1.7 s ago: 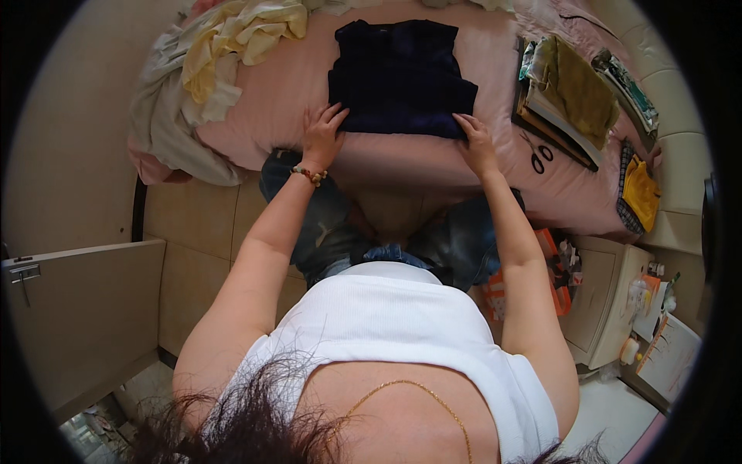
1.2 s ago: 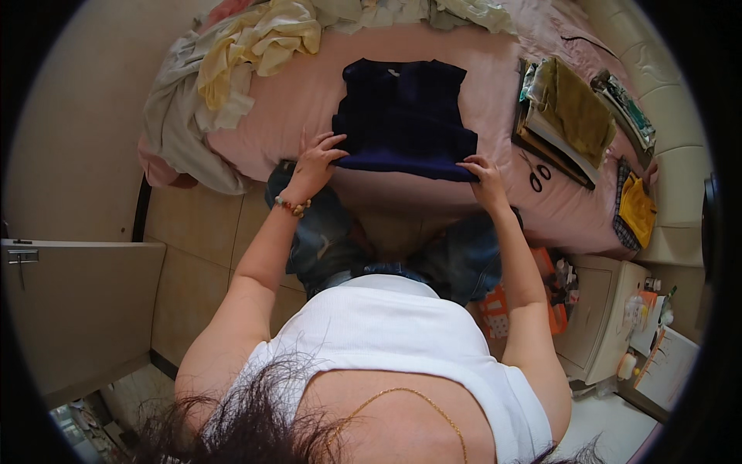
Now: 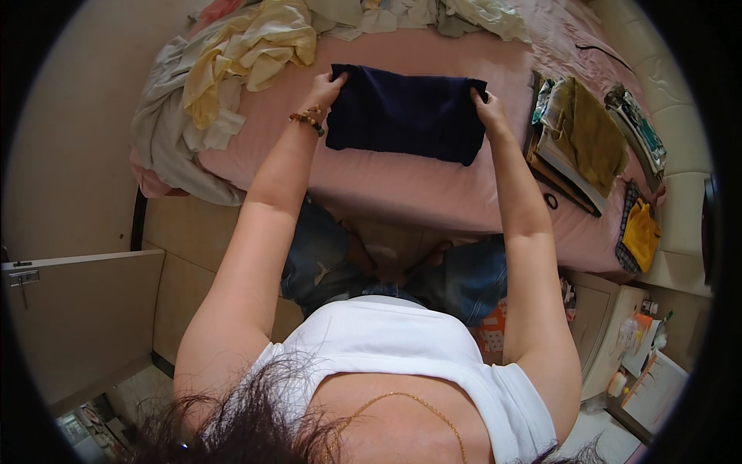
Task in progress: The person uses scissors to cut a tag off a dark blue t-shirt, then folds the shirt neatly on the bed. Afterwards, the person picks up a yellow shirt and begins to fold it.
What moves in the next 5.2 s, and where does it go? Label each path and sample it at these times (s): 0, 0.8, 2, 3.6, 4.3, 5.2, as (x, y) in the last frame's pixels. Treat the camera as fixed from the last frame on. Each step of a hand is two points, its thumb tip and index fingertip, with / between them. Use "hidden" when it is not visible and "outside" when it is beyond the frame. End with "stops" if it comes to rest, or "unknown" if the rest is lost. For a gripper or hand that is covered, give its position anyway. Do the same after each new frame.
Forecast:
left hand: (349, 73)/(348, 81) (373, 102)/(362, 76) (370, 104)/(360, 81) (369, 104)/(363, 81) (381, 137)/(380, 112) (345, 146)/(348, 128)
right hand: (468, 89)/(470, 93) (447, 104)/(459, 84) (446, 116)/(450, 96) (444, 113)/(450, 93) (429, 148)/(432, 124) (461, 151)/(456, 129)

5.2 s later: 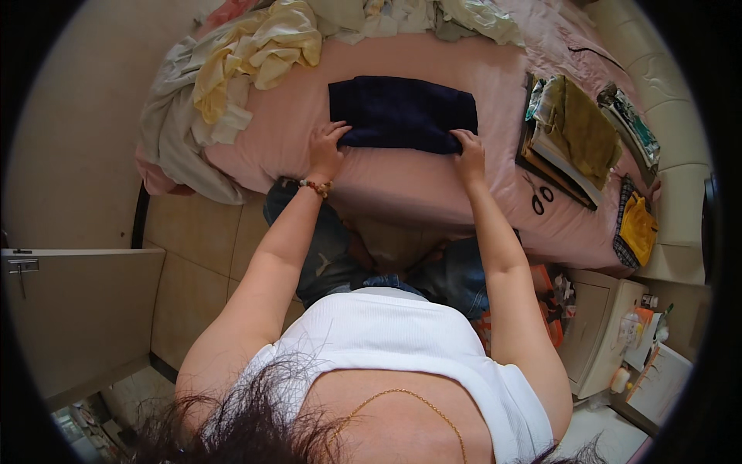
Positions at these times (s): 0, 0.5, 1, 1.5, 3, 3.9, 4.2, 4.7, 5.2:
dark blue t-shirt: (403, 114) (408, 133) (407, 140) (408, 141) (410, 146) (407, 135) stops
left hand: (346, 144)/(349, 127) (349, 93)/(351, 96) (366, 111)/(361, 101) (388, 163)/(388, 141) (359, 131)/(347, 104) (404, 128)/(404, 103) (384, 124)/(377, 99) (406, 120)/(402, 95) unknown
right hand: (458, 149)/(452, 127) (472, 109)/(472, 105) (461, 125)/(459, 106) (425, 175)/(430, 144) (473, 142)/(491, 139) (413, 128)/(419, 104) (435, 130)/(446, 109) (421, 118)/(427, 94) (449, 133)/(457, 113)

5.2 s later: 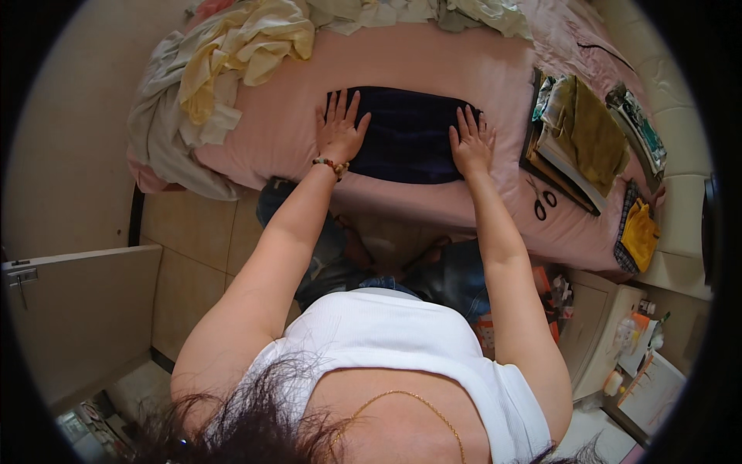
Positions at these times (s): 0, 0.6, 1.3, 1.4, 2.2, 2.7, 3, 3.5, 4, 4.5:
right hand: (452, 129)/(460, 108) (424, 162)/(427, 138) (429, 130)/(437, 105) (418, 123)/(426, 97) (416, 123)/(422, 99) (431, 132)/(440, 107) (433, 125)/(443, 101) (415, 132)/(419, 107) (428, 129)/(436, 103) (433, 141)/(441, 118)

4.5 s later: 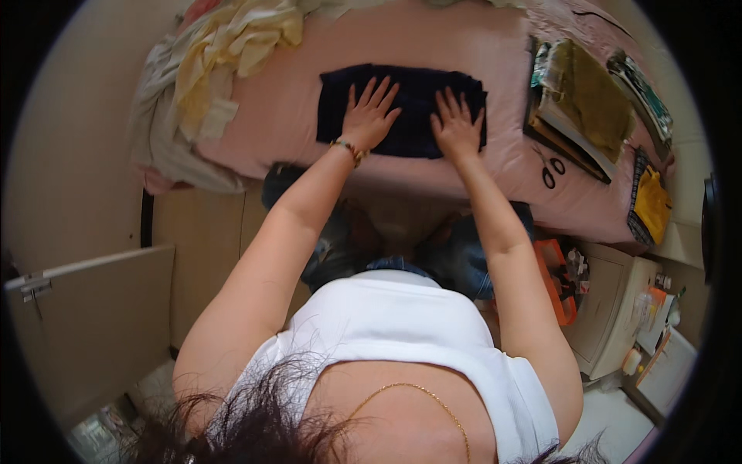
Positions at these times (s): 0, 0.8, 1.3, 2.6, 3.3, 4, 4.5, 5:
left hand: (398, 111)/(396, 86) (369, 119)/(366, 93) (410, 130)/(408, 100) (358, 131)/(351, 103) (413, 104)/(409, 73) (368, 94)/(356, 69) (389, 110)/(384, 81) (328, 94)/(309, 86)
right hand: (433, 116)/(439, 92) (414, 130)/(417, 104) (408, 129)/(411, 103) unknown

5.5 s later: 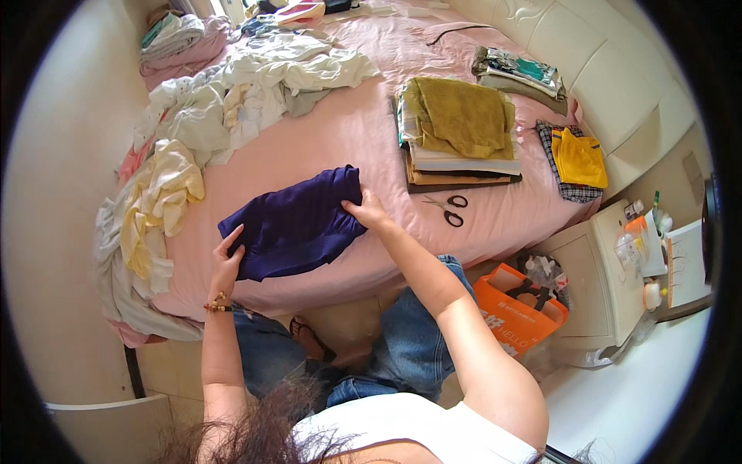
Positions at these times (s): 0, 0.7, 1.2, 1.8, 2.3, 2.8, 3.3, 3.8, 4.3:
dark blue t-shirt: (296, 226) (464, 93) (458, 109) stops
left hand: (245, 249)/(244, 226) (403, 86)/(407, 66) (412, 107)/(410, 92) (447, 118)/(439, 104) (455, 100)/(449, 85) (449, 117)/(445, 106) (414, 119)/(407, 100) (299, 170)/(287, 151) (192, 220)/(172, 206)
right hand: (342, 203)/(350, 188) (511, 98)/(515, 90) (503, 119)/(510, 113) (459, 110)/(465, 100) (455, 91)/(459, 75) (449, 111)/(452, 99) (438, 113)/(444, 95) (440, 86)/(440, 70) (318, 218)/(317, 193)

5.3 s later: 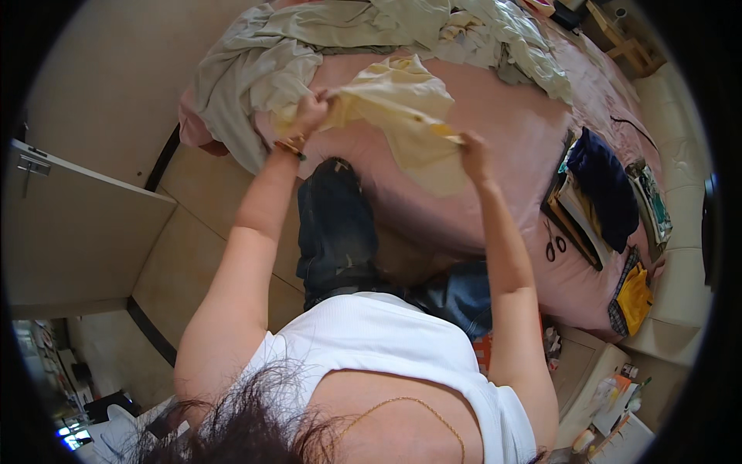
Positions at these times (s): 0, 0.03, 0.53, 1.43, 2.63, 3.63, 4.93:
pale yellow shirt: (392, 118) (398, 118) (442, 126) (432, 143) (438, 171) (447, 146) (446, 164)
left hand: (329, 96)/(332, 95) (325, 84)/(331, 85) (300, 48)/(309, 45) (393, 183)/(407, 169) (431, 176)/(437, 161) (391, 117)/(389, 104) (388, 156)/(385, 142)
right hand: (455, 139)/(454, 132) (470, 133)/(470, 127) (589, 149)/(581, 150) (488, 201)/(496, 182) (500, 190)/(511, 185) (487, 167)/(492, 157) (460, 177)/(461, 166)

